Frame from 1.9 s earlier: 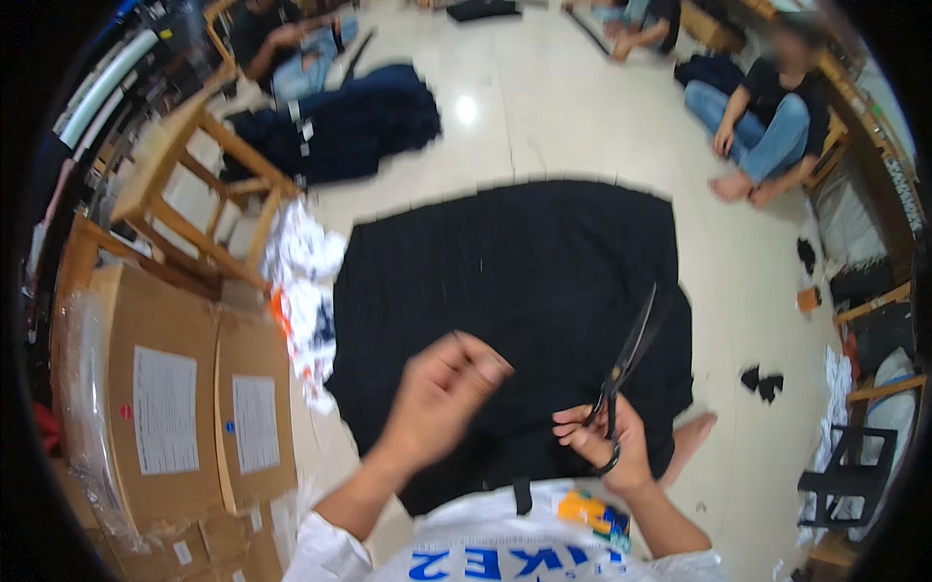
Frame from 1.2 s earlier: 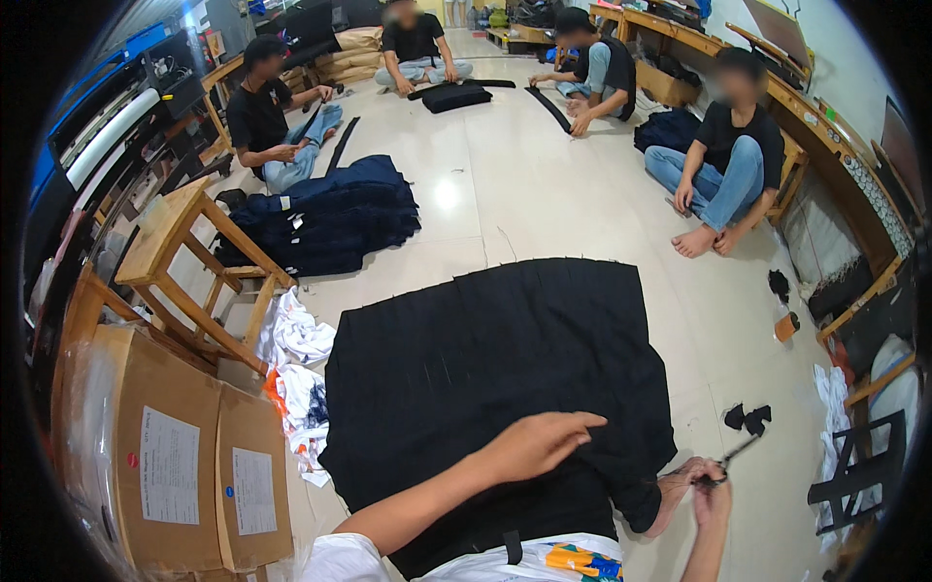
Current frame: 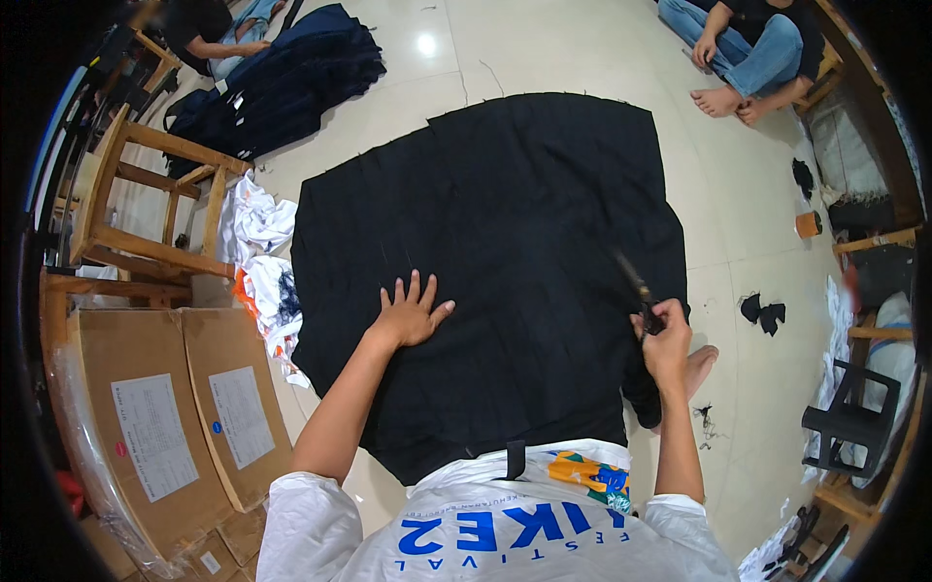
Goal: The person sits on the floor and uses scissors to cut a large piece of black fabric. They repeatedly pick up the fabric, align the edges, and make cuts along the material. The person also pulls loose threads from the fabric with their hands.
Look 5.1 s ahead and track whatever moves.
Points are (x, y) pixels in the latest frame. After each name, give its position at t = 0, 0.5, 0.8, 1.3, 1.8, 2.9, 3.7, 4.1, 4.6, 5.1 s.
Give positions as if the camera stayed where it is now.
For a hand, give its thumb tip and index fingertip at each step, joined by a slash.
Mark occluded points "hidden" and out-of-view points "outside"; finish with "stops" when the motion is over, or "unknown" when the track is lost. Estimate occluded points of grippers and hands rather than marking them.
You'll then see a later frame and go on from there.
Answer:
black tailor scissors: (642, 292) (594, 167) (567, 142) (588, 129) (627, 367) (610, 289) (553, 428) stops
large black fabric: (491, 284) (491, 275) (479, 260) (482, 268) (481, 286) (462, 323) (437, 314) (412, 320) stops
left hand: (451, 303)/(428, 279) (450, 207)/(430, 178) (414, 199)/(389, 174) (410, 192)/(391, 170) (531, 433)/(527, 408) (523, 324)/(542, 334) (525, 328)/(538, 342) (525, 333)/(544, 349) (527, 336)/(547, 351) (530, 340)/(549, 356)
right hand: (635, 318)/(658, 315) (578, 202)/(606, 189) (561, 173)/(586, 150) (581, 161)/(609, 158) (606, 403)/(621, 411) (565, 337)/(594, 335) (549, 487)/(572, 485) (547, 481)/(567, 485) stops

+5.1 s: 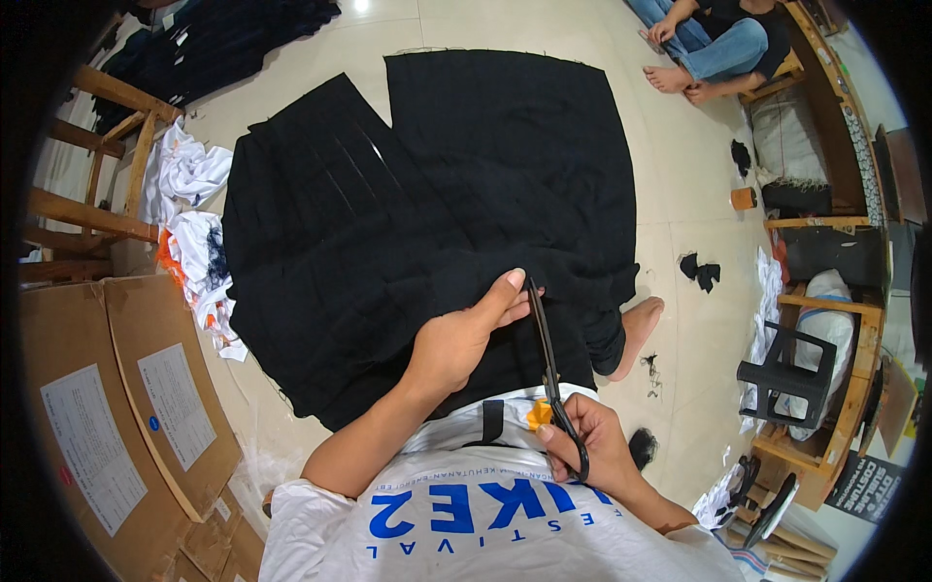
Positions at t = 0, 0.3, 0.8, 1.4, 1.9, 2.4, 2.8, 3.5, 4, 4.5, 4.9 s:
black tailor scissors: (550, 374) (552, 375) (640, 331) (671, 293) (664, 300) (675, 292) stops
large black fabric: (440, 228) (442, 228) (445, 229) (459, 224) (477, 226) (488, 227) (484, 227) (489, 210) (488, 212) (480, 214) (476, 215)
left hand: (515, 279)/(527, 299) (517, 276)/(528, 301) (507, 280)/(510, 298) (497, 286)/(495, 305) (506, 303)/(495, 316) (508, 306)/(495, 316) (495, 294)/(498, 309) (520, 238)/(521, 238) (519, 253)/(517, 255) (521, 262)/(515, 261) (513, 258)/(520, 265)
right hand: (539, 427)/(557, 434) (540, 424)/(559, 434) (617, 369)/(631, 366) (663, 300)/(668, 314) (655, 319)/(658, 319) (590, 301)/(566, 328) (537, 282)/(530, 300) (553, 207)/(542, 226) (538, 261)/(536, 269) (538, 270)/(535, 274) (536, 276)/(536, 279)

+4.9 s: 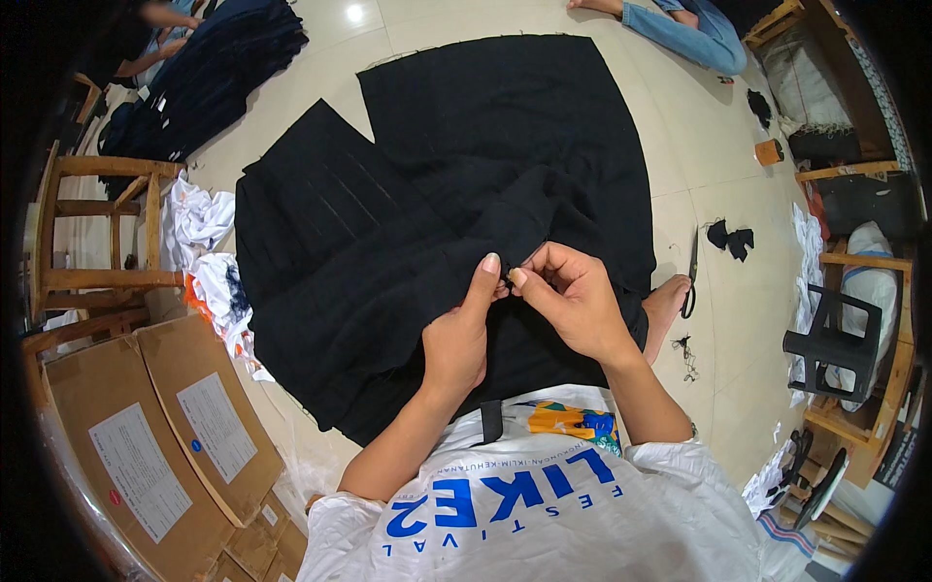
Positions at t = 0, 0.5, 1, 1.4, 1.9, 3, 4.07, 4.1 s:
left hand: (487, 264)/(500, 269) (492, 268)/(496, 269) (496, 269)/(503, 273) (487, 265)/(500, 275) (484, 278)/(495, 283) (485, 281)/(503, 290) (505, 336)/(501, 336) (509, 337)/(495, 325)
right hand: (517, 278)/(518, 282) (518, 275)/(520, 280) (520, 284)/(519, 286) (537, 300)/(533, 306) (547, 320)/(549, 315) (532, 297)/(533, 293) (536, 277)/(532, 264) (534, 279)/(530, 267)

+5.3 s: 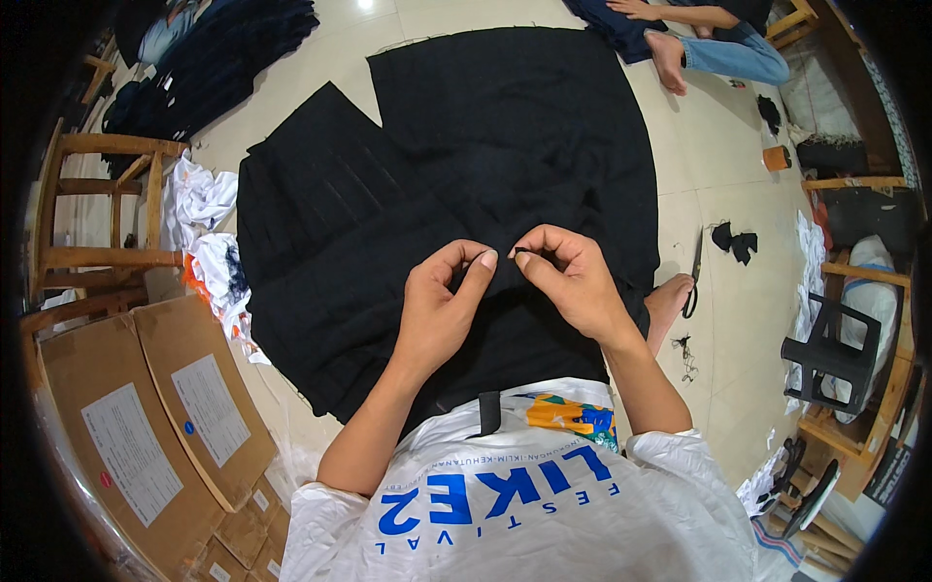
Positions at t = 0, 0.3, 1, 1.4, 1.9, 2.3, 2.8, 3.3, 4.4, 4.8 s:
large black fabric: (450, 215) (447, 221) (445, 225) (444, 226) (443, 226) (443, 227) (441, 224) (442, 225) (465, 191) (472, 192)
left hand: (492, 258)/(494, 267) (497, 258)/(496, 261) (512, 281)/(504, 271) (513, 286)/(504, 284) (509, 281)/(503, 284) (508, 275)/(503, 280) (516, 286)/(505, 277) (512, 287)/(497, 278) (482, 249)/(474, 253) (475, 335)/(492, 317)
right hand: (519, 258)/(514, 262) (528, 267)/(523, 264) (532, 277)/(532, 276) (531, 273)/(533, 272) (520, 268)/(525, 270) (524, 260)/(523, 269) (523, 247)/(517, 261) (519, 238)/(514, 249) (515, 229)/(511, 237) (526, 216)/(526, 218)

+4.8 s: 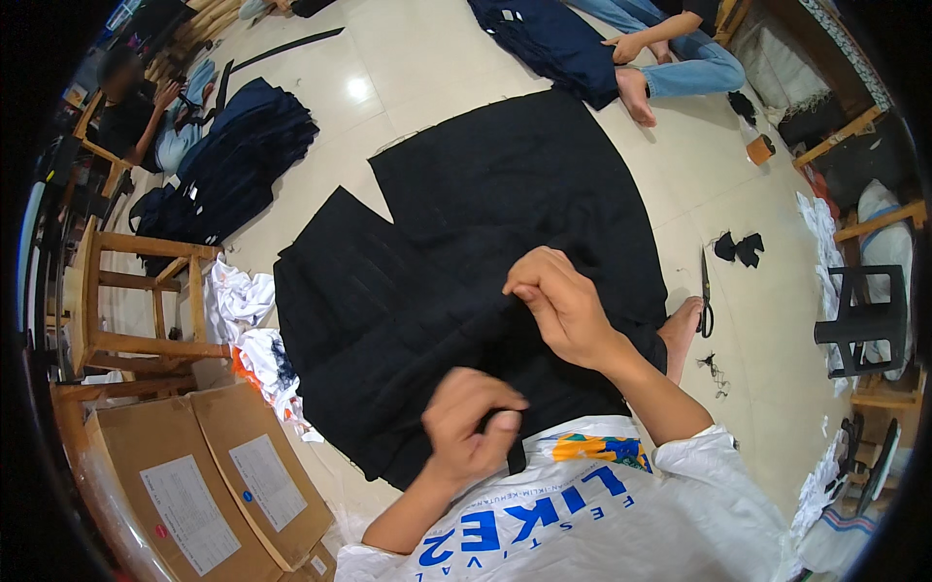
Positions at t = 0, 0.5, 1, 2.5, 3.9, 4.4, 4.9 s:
black tailor scissors: (706, 292) (706, 292) (707, 290) (515, 379) (504, 369) (500, 361) (502, 360)
large black fabric: (469, 276) (471, 291) (462, 294) (447, 280) (448, 289) (450, 286) (457, 283)
left hand: (490, 391)/(506, 375) (492, 339)/(497, 334) (495, 350)/(498, 348) (466, 284)/(467, 278) (478, 309)/(477, 307) (482, 315)/(477, 311) (480, 317)/(475, 313)
right hand: (515, 288)/(517, 289) (690, 280)/(694, 279) (704, 310)/(711, 312) (533, 424)/(549, 428) (523, 405)/(542, 418) (513, 401)/(533, 413) (511, 401)/(533, 417)

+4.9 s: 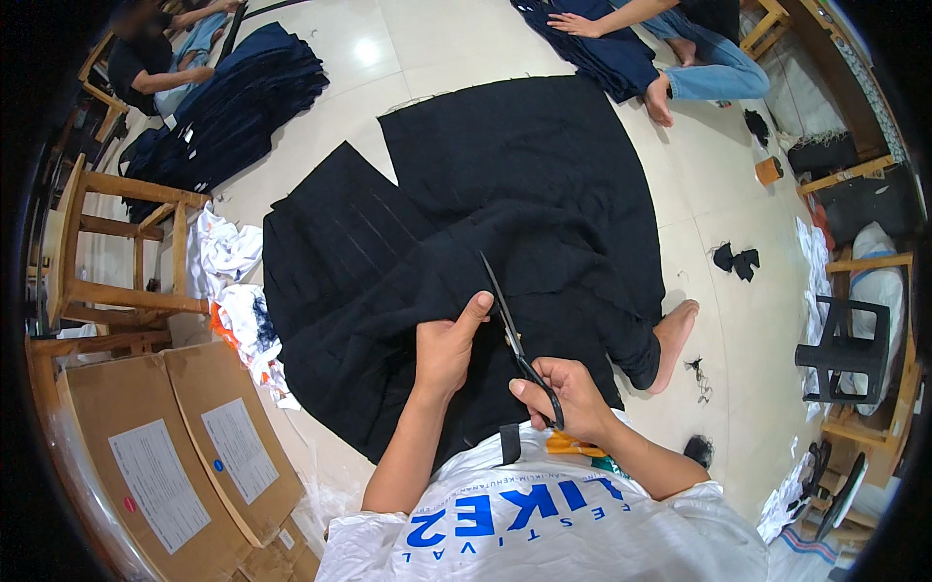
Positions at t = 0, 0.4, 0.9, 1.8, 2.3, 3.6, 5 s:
black tailor scissors: (514, 340) (516, 343) (514, 336) (713, 301) (700, 321) (708, 349) (708, 349)
large black fabric: (466, 255) (467, 253) (466, 253) (457, 257) (456, 251) (441, 261) (442, 271)
left hand: (488, 294)/(480, 288) (483, 294)/(477, 285) (488, 299)/(479, 283) (479, 287)/(478, 282) (471, 291)/(474, 302) (512, 301)/(499, 299) (507, 289)/(518, 290)
right hand: (511, 384)/(531, 403) (515, 388)/(531, 404) (511, 381)/(529, 398) (702, 314)/(713, 327) (691, 331)/(702, 337) (527, 273)/(533, 266) (526, 292)/(549, 287)

